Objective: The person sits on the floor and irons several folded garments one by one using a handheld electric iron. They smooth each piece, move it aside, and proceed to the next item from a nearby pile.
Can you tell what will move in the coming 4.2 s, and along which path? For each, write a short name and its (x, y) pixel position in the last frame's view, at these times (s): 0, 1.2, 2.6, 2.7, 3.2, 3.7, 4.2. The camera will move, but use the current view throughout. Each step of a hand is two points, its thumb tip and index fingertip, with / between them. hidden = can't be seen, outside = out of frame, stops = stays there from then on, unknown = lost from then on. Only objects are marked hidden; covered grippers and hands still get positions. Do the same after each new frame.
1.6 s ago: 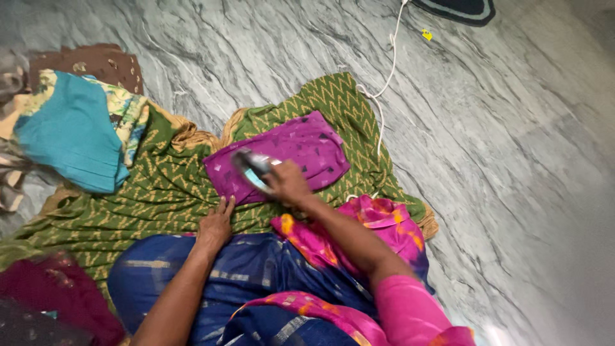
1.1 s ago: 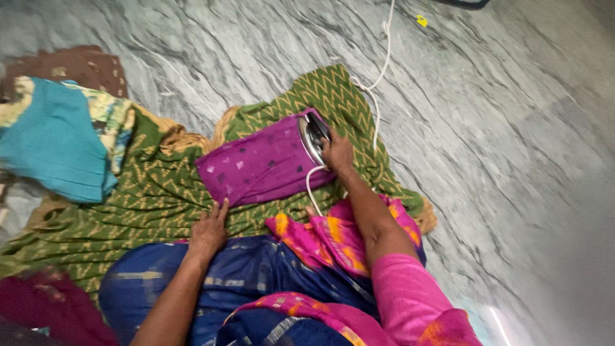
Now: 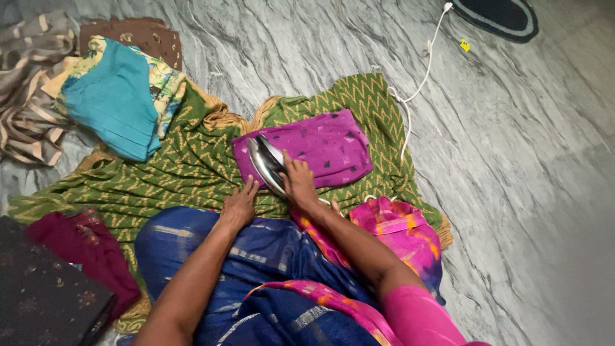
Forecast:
black and silver electric iron: (268, 164) (309, 152) (348, 152) (347, 145) (357, 150) (373, 144) (364, 155)
right hand: (281, 175)/(284, 151) (320, 162)/(315, 141) (356, 172)/(357, 145) (359, 163)/(356, 137) (367, 167)/(369, 145) (377, 152)/(388, 131) (372, 166)/(398, 150)

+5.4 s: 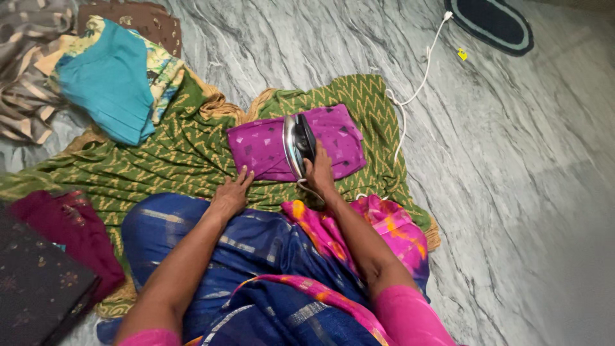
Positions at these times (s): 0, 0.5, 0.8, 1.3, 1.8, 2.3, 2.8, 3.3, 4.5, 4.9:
black and silver electric iron: (299, 145) (271, 153) (269, 143) (249, 148) (350, 148) (401, 171) (396, 170) (393, 171) (390, 165) (389, 166)
purple patterned garment: (295, 145) (295, 145) (295, 145) (295, 145) (295, 145) (311, 140) (312, 145) (321, 155) (313, 153) (315, 155)
left hand: (241, 199)/(252, 173) (242, 199)/(253, 173) (241, 195)/(246, 170) (240, 193)/(242, 174) (247, 196)/(247, 172) (267, 154)/(250, 156) (257, 150)/(249, 153) (279, 143)/(277, 137) (288, 165)/(269, 159) (307, 162)/(298, 157)
right hand: (306, 161)/(319, 138) (281, 169)/(292, 146) (278, 160)/(290, 137) (263, 163)/(268, 138) (358, 164)/(370, 146) (396, 189)/(416, 171) (388, 182)/(411, 169) (390, 189)/(407, 171) (388, 182)/(404, 167) (385, 180)/(403, 166)

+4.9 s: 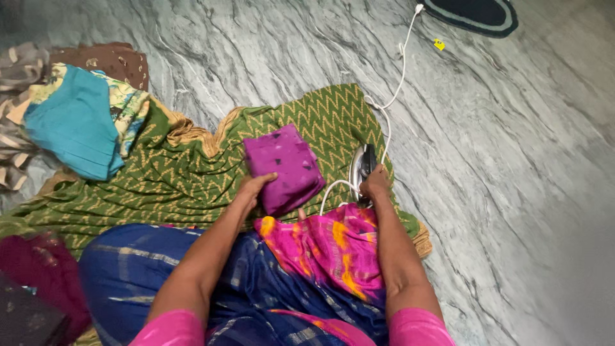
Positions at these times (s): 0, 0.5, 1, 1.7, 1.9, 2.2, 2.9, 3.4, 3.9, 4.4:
black and silver electric iron: (363, 170) (363, 167) (359, 170) (347, 167) (357, 168) (413, 146) outside (321, 100) (332, 141) (335, 148)
purple patterned garment: (283, 169) (256, 166) outside outside outside stops
left hand: (275, 177)/(268, 173) (242, 167)/(236, 149) outside (13, 323)/(6, 328) (117, 304)/(142, 288) outside (320, 345)/(333, 330) (267, 261)/(273, 249) (126, 140)/(118, 132) (92, 133)/(67, 145)
right hand: (361, 186)/(378, 169) (363, 183)/(377, 166) (357, 177)/(368, 166) (358, 172)/(371, 159) (371, 172)/(381, 162) (423, 157)/(439, 153) outside (353, 104)/(355, 83) (350, 137)/(354, 124) (348, 153)/(356, 144)

